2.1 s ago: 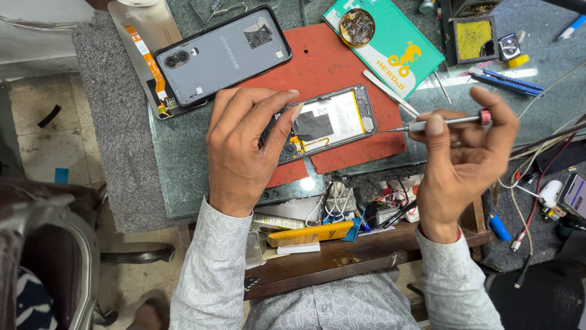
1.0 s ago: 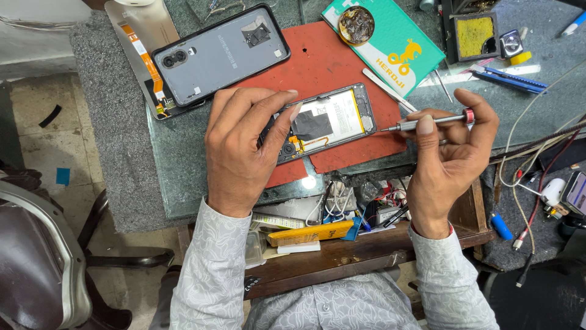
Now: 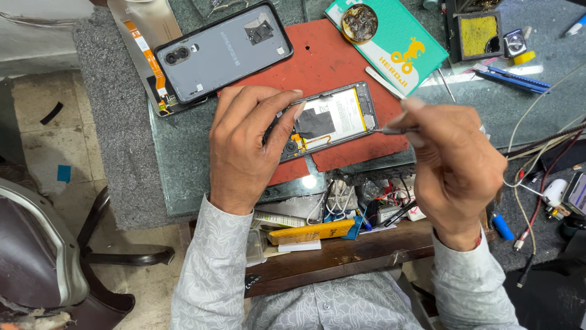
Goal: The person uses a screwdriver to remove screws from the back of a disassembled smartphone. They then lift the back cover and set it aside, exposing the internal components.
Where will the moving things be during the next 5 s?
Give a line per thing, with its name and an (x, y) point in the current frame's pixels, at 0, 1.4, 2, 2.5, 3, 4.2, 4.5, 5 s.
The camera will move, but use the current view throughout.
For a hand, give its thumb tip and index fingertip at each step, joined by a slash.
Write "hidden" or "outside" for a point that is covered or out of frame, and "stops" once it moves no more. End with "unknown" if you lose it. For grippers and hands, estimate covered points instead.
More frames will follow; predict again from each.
silver precision screwdriver with red cap: (405, 129) (402, 136) (443, 70) (275, 15) (271, 2) (315, 68) (318, 73) (320, 81)
left hand: (299, 111)/(294, 95) (297, 109)/(294, 96) (256, 88)/(250, 72) (232, 92)/(217, 63) (232, 91)/(224, 68) (259, 97)/(251, 90) (263, 101)/(256, 92) (268, 104)/(262, 93)
right hand: (406, 128)/(415, 102) (400, 130)/(404, 107) (403, 73)/(448, 39) (268, 21)/(284, 0) (270, 3)/outside (309, 73)/(342, 46) (311, 79)/(343, 61) (315, 89)/(341, 71)

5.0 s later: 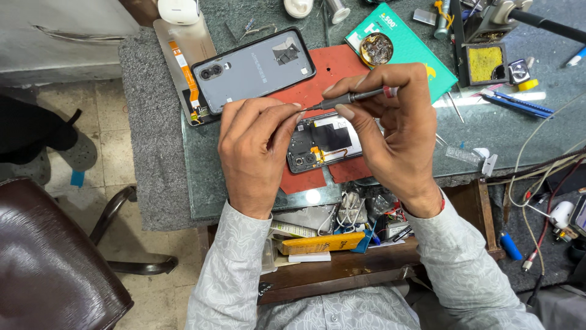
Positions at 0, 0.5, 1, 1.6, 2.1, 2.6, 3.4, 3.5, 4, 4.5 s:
silver precision screwdriver with red cap: (350, 98) (460, 119) (440, 138) (432, 139) (423, 141) (423, 140) (428, 135) (422, 137) (434, 112) (328, 32)
left hand: (300, 117)/(296, 107) (297, 113)/(294, 93) (295, 110)/(296, 97) (296, 111)/(298, 98) (297, 111)/(298, 100) (298, 110)/(298, 100) (301, 106)/(300, 100) (300, 106)/(299, 101) (301, 106)/(302, 96) (298, 104)/(297, 94)
right hand: (344, 105)/(370, 90) (451, 116)/(498, 88) (435, 138)/(466, 109) (421, 139)/(447, 110) (423, 143)/(432, 120) (427, 139)/(434, 116) (428, 146)/(429, 116) (422, 145)/(429, 118) (421, 118)/(445, 84) (322, 40)/(340, 11)

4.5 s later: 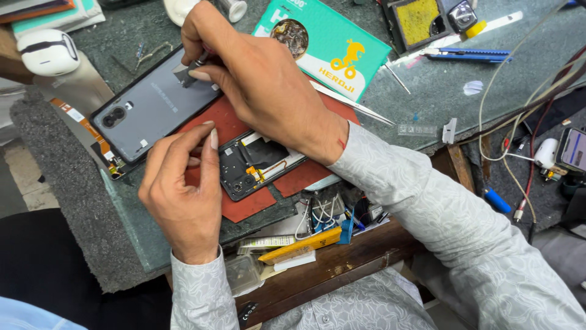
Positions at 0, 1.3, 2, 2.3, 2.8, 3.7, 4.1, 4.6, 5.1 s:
silver precision screwdriver with red cap: (196, 63) (276, 109) (307, 93) (312, 89) (354, 68) (338, 81) (329, 82) (330, 78) (336, 84)
left hand: (211, 136)/(205, 126) (220, 141)/(213, 133) (41, 174)/(37, 167) (110, 219)/(103, 210) (270, 95)/(269, 84) (277, 98)/(270, 86) (264, 92)/(256, 80) (271, 97)/(264, 72) (278, 100)/(274, 86)
right hand: (197, 70)/(194, 39) (281, 116)/(296, 93) (310, 98)/(334, 80) (317, 91)/(342, 73) (353, 70)/(382, 40) (339, 85)/(361, 65) (332, 85)/(349, 70) (333, 82)/(351, 70) (336, 89)/(361, 74)

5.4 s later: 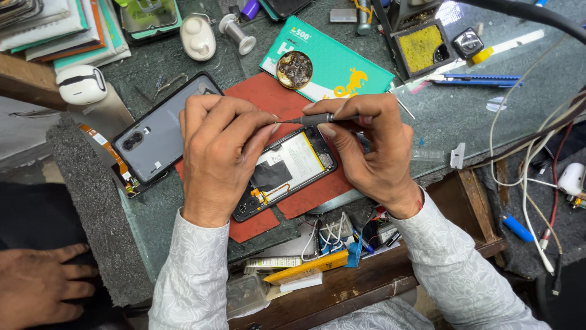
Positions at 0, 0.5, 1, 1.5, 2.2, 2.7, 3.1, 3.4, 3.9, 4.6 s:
silver precision screwdriver with red cap: (324, 118) (367, 121) (356, 144) (347, 138) (337, 138) (329, 135) (327, 144) (337, 112) (292, 108) (283, 143)
left hand: (274, 129)/(270, 120) (282, 131)/(262, 101) (267, 110)/(253, 108) (265, 109)/(252, 112) (265, 112)/(253, 111) (261, 112)/(253, 111) (260, 113)/(252, 111) (208, 106)/(207, 103) (189, 150)/(185, 143) (238, 166)/(223, 158)
right hand: (326, 122)/(347, 109) (362, 124)/(397, 88) (355, 145)/(380, 113) (349, 138)/(369, 106) (347, 138)/(346, 116) (338, 139)/(328, 114) (326, 135)/(319, 118) (327, 116)/(333, 80) (291, 106)/(304, 85) (285, 145)/(304, 129)

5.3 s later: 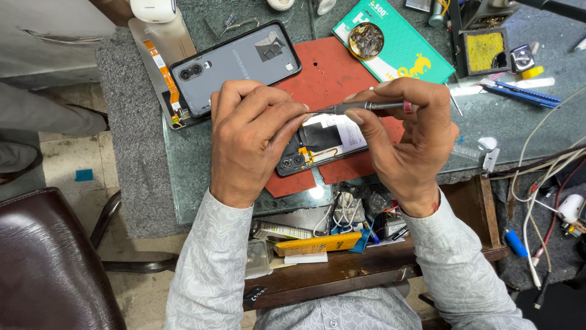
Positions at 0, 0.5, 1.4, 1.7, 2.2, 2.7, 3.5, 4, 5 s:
silver precision screwdriver with red cap: (361, 108) (381, 102) (310, 167) (371, 124) (444, 95) (426, 93) (399, 102) (390, 97) (309, 91)
left hand: (306, 119)/(300, 109) (293, 109)/(279, 78) (193, 89)/(239, 80) (192, 87)/(239, 80) (196, 77)/(241, 79) (200, 77)/(244, 81) (199, 79)/(246, 80) (202, 80)/(244, 80) (208, 77)/(235, 80)
right hand: (355, 106)/(389, 84) (371, 103)/(410, 77) (318, 166)/(319, 141) (369, 123)/(399, 97) (439, 99)/(492, 72) (419, 91)/(468, 65) (410, 99)/(421, 72) (395, 93)/(403, 67) (308, 92)/(324, 72)

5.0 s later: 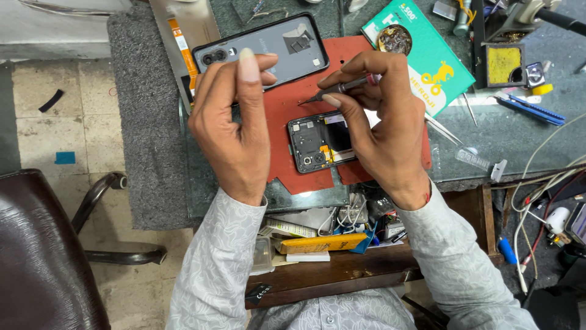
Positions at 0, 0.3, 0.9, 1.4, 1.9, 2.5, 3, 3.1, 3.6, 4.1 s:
silver precision screwdriver with red cap: (341, 88) (381, 78) (398, 86) (397, 89) (391, 95) (334, 114) (321, 117) (321, 117) (300, 119) hidden
left hand: (247, 63)/(269, 70) (312, 90)/(293, 73) (328, 104)/(323, 95) (327, 102)/(322, 94) (328, 102)/(322, 94) (221, 85)/(268, 59) (224, 81)/(273, 63) (225, 80)/(274, 64) (213, 79)/(265, 62) unknown
right hand: (338, 89)/(361, 69) (370, 78)/(410, 61) (391, 81)/(435, 67) (390, 84)/(436, 72) (384, 95)/(430, 81) (334, 118)/(353, 83) (321, 120)/(331, 87) (320, 121)/(327, 87) (302, 119)/(289, 90) (301, 115)/(295, 95)

